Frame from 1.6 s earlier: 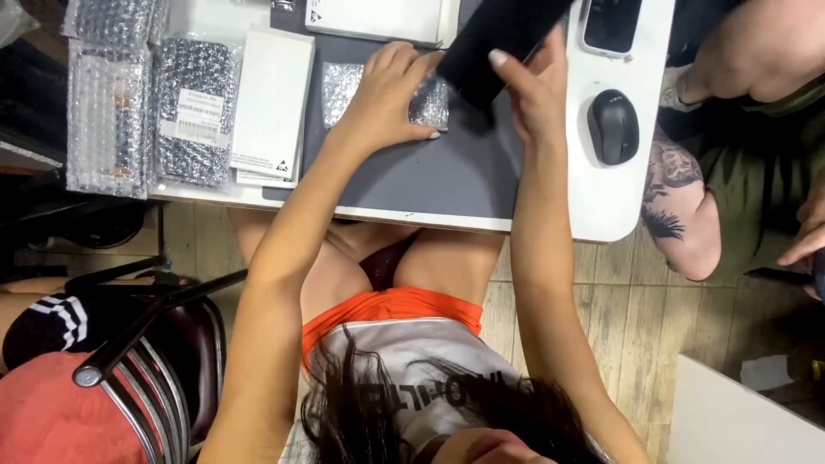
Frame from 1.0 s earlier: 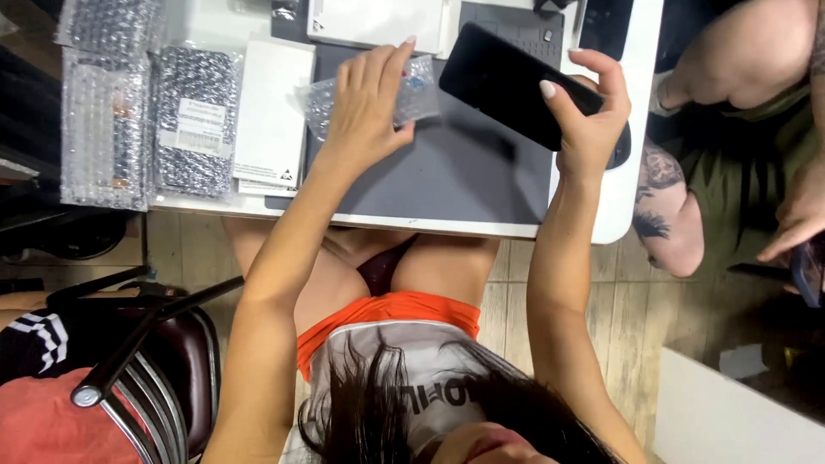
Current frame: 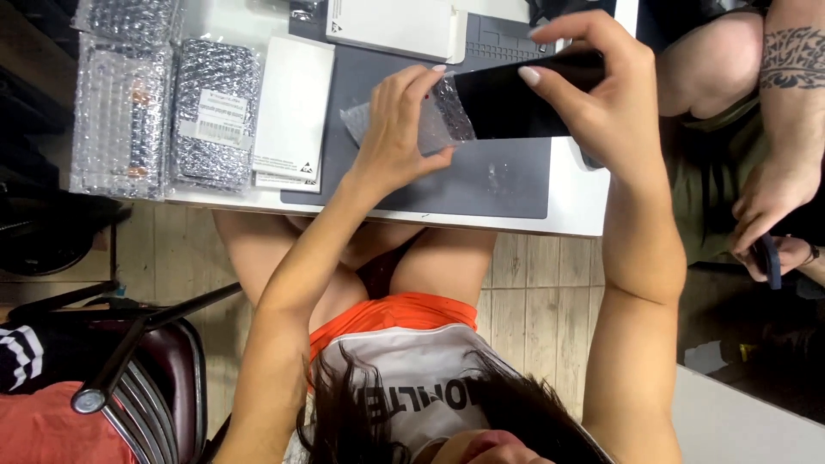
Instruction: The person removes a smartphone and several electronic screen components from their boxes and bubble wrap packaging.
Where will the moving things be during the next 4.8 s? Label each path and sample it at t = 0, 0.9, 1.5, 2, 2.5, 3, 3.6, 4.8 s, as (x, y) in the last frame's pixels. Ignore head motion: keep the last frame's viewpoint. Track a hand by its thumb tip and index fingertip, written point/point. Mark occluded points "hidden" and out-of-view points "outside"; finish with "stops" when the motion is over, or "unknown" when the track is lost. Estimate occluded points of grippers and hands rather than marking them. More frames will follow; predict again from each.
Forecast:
black phone screen: (522, 99) (416, 103) (223, 53) (219, 84) (209, 112) stops
clear bubble wrap sleeve: (412, 120) (418, 99) (221, 56) (213, 87) (209, 112) stops
white cardboard screen box: (393, 24) (393, 24) (393, 24) (393, 24) (393, 24) (393, 24) (407, 19) (496, 78)
left hand: (453, 144)/(438, 74) (439, 138)/(390, 60) (263, 79)/(188, 16) (261, 85)/(210, 30) (400, 58)/(385, 5) (434, 66)/(425, 6) (424, 66)/outside (334, 56)/(286, 23)
right hand: (528, 67)/(539, 41) (445, 98)/(437, 94) unknown

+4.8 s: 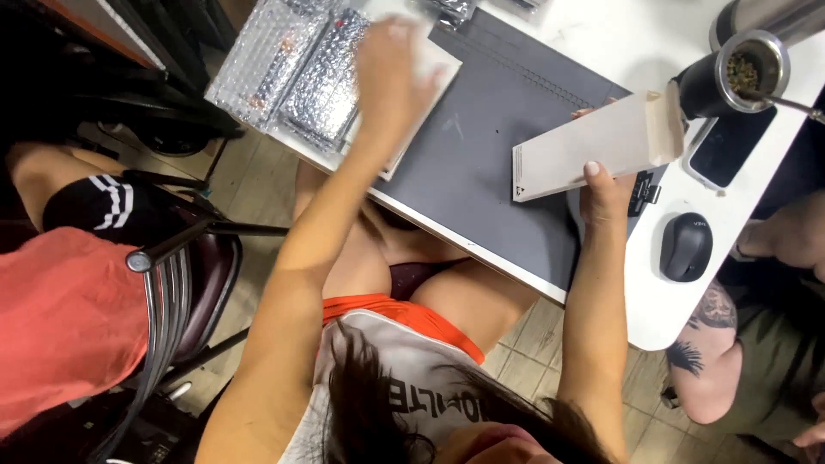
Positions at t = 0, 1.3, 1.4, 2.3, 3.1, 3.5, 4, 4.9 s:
black phone screen: (327, 80) (509, 120) (549, 113) (542, 74) (530, 108) (529, 107) (535, 117) (591, 126)
clear bubble wrap sleeve: (327, 80) (509, 129) (549, 116) (543, 73) (533, 102) (536, 104) (537, 114) (595, 123)
white cardboard screen box: (590, 148) (565, 167) (566, 171) (559, 181) (561, 186) (558, 183) (560, 187) (553, 210)
left hand: (451, 73)/(423, 30) (533, 134)/(552, 21) (574, 101)/(566, 9) (563, 41)/outside (572, 120)/(500, 9) (566, 101)/(504, 6) (596, 152)/(527, 32) (646, 180)/(606, 51)
right hand: (588, 161)/(611, 104) (615, 155)/(618, 133) (618, 162)/(622, 129) (629, 169)/(645, 152) (616, 191)/(621, 175) (600, 198)/(610, 177) (590, 199)/(605, 174) (588, 214)/(608, 177)

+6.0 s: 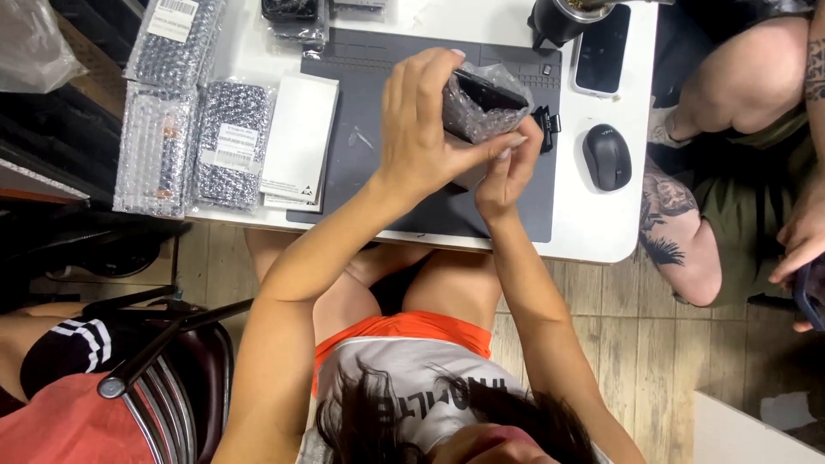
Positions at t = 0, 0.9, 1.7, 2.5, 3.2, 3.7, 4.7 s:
black phone screen: (485, 102) (496, 125) hidden hidden hidden hidden hidden
white cardboard screen box: (480, 162) (484, 126) (468, 148) (465, 144) (463, 144) (467, 144) (411, 179)
left hand: (516, 135)/(457, 56) (481, 141)/(486, 116) (460, 115)/(444, 102) (458, 144)/(475, 127) (457, 130)/(468, 123) (457, 126)/(468, 122) (419, 205)/(420, 150)
right hand: (508, 151)/(514, 114) (496, 138)/(542, 120) (514, 136)/(523, 123) (500, 136)/(501, 128) (495, 130)/(497, 129) (495, 125)/(498, 127) (467, 110)/(464, 109)

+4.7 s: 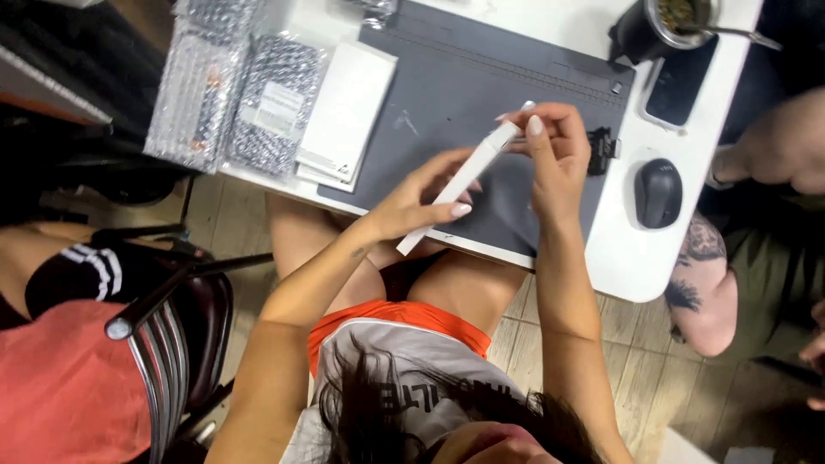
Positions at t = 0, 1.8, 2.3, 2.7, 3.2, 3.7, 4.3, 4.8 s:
white cardboard screen box: (462, 182) (327, 116) stops
white cardboard screen box: hidden hidden (521, 26) (544, 85) (531, 96) (513, 95) (507, 122) (496, 140)
left hand: (462, 209)/(473, 150) (535, 1)/outside (516, 53)/outside (496, 137)/(512, 72) (518, 122)/(498, 62) (488, 107)/(489, 62) (511, 132)/(511, 83) (520, 183)/(514, 117)
right hand: (535, 119)/(531, 117) (501, 102)/(499, 102) (562, 79)/(532, 77) (580, 81)/(574, 64) (572, 110)/(569, 80) (571, 99)/(573, 92) (565, 148)/(571, 132) (543, 170)/(548, 154)

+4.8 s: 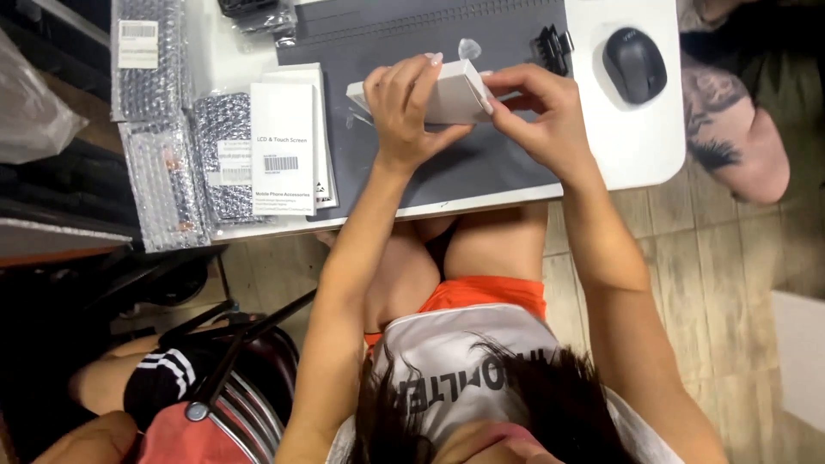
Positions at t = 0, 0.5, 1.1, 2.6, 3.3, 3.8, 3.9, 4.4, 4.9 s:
white cardboard screen box: (425, 94) (427, 103) (433, 101) (351, 70) (390, 64) (365, 68) stops
black phone screen with gray metal back: hidden hidden hidden (482, 80) (521, 64) (487, 48) (467, 47) (431, 7) (422, 32)
left hand: (475, 124)/(436, 64) (483, 117)/(450, 71) (485, 120)/(440, 61) (307, 57)/(327, 41) (394, 100)/(373, 26) (440, 109)/(413, 18) (428, 100)/(422, 34) outside outside/(336, 48)
right hand: (486, 101)/(484, 83) (486, 99)/(487, 90) (506, 83)/(511, 64) (512, 106)/(518, 87) (558, 92)/(559, 74) (536, 39)/(535, 17) (512, 21)/(526, 28) outside (465, 34)/(437, 107)

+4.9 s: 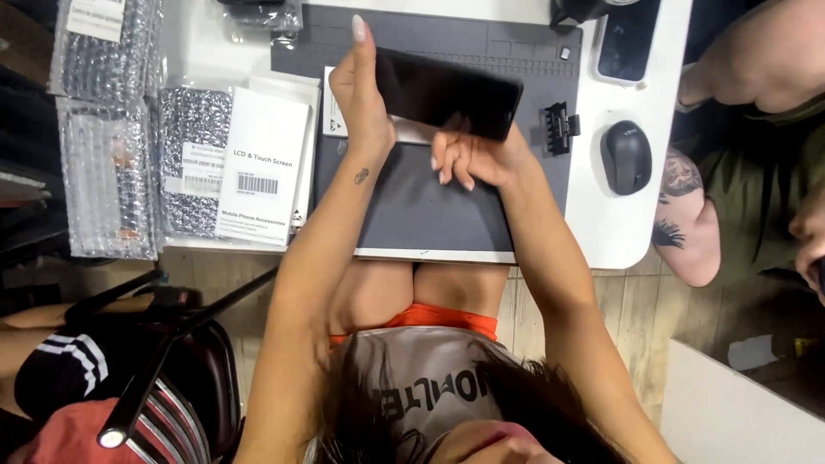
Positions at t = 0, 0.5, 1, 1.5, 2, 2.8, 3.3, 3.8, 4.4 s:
black phone screen with gray metal back: (446, 94) (407, 101) (418, 90) (437, 109) (435, 115) (432, 118) (432, 116) (414, 98) (466, 48)
left hand: (362, 26)/(350, 86) (363, 25)/outside (377, 34)/(448, 19) (405, 40)/(469, 30) (404, 38)/(467, 37) (417, 41)/(466, 49) (400, 32)/(462, 45) (359, 23)/(417, 24) (430, 49)/(445, 32)
right hand: (488, 104)/(442, 164) (418, 131)/(432, 71) (427, 113)/(453, 54) (436, 104)/(433, 89) (429, 117)/(430, 109) (442, 103)/(437, 123) (422, 129)/(427, 111) (443, 104)/(442, 124) (479, 81)/(461, 59)

